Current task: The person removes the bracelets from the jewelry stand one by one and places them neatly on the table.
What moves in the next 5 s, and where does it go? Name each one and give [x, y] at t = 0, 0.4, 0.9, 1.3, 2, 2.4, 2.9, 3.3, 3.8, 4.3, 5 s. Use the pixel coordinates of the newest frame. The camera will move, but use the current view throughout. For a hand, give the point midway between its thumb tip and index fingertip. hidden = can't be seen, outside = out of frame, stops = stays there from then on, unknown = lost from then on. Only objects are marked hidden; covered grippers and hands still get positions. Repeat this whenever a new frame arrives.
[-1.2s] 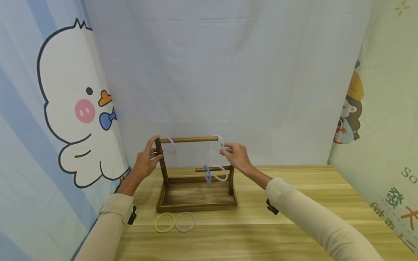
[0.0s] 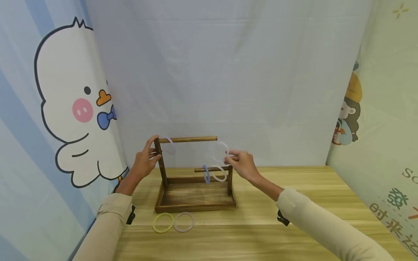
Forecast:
light purple bracelet: [220, 151] [211, 158] [204, 170] [201, 180] [201, 193] [201, 200] [201, 207] [203, 212] [202, 216] [203, 218] [204, 220]
right hand: [222, 154] [214, 159] [208, 170] [205, 179] [204, 191] [204, 197] [205, 203] [206, 206] [206, 210] [208, 209] [210, 210]

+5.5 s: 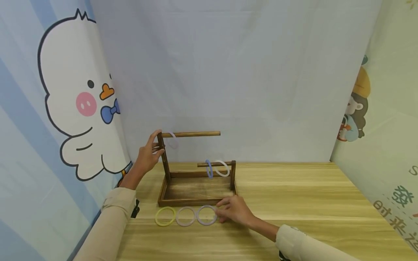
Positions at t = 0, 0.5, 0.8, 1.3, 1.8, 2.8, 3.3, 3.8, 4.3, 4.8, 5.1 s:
right hand: [213, 204] [209, 198] [206, 192] [200, 184] [192, 176] [185, 162] [181, 159] [176, 151] [172, 145] stops

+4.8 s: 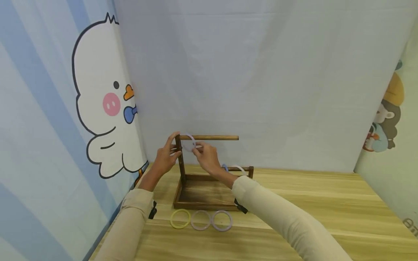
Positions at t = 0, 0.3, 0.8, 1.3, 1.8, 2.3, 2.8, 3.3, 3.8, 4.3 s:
light purple bracelet: [187, 142] [189, 142] [195, 142] [202, 142] [210, 144] [216, 144] [222, 145] [228, 146] [233, 146] [238, 145]
right hand: [191, 145] [193, 145] [198, 144] [204, 143] [211, 143] [218, 144] [224, 144] [230, 144] [237, 144] [241, 145]

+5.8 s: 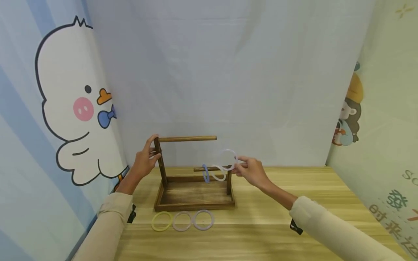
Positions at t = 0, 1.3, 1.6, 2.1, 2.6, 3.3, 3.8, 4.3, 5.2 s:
light purple bracelet: [226, 159] [226, 192] [225, 200] [223, 210] [224, 216] [224, 219] stops
right hand: [231, 159] [230, 188] [229, 195] [227, 204] [228, 209] [228, 212] [229, 212] [229, 208] [222, 193]

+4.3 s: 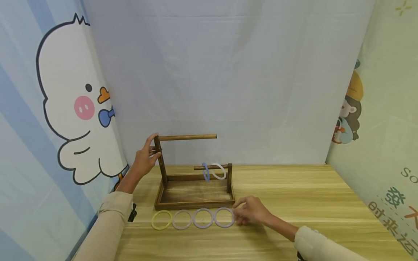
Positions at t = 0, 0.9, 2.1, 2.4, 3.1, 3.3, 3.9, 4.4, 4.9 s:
blue bracelet: [206, 172] [206, 172] [206, 172] [206, 172] [206, 172] [206, 172] [204, 172] [200, 173] [197, 174]
right hand: [229, 206] [223, 191] [211, 176] [207, 175] [203, 175] [202, 174] [202, 174] [201, 174] [198, 173]

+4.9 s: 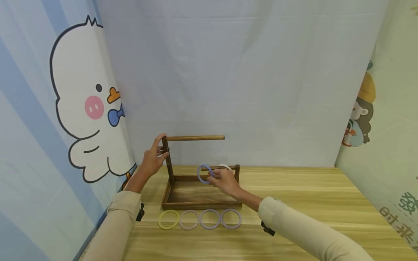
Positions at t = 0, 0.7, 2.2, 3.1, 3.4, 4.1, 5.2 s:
blue bracelet: [205, 175] [201, 175] [188, 199] [181, 213] [181, 218] [179, 227] [175, 238]
right hand: [206, 174] [202, 174] [190, 191] [183, 204] [182, 208] [182, 215] [181, 220]

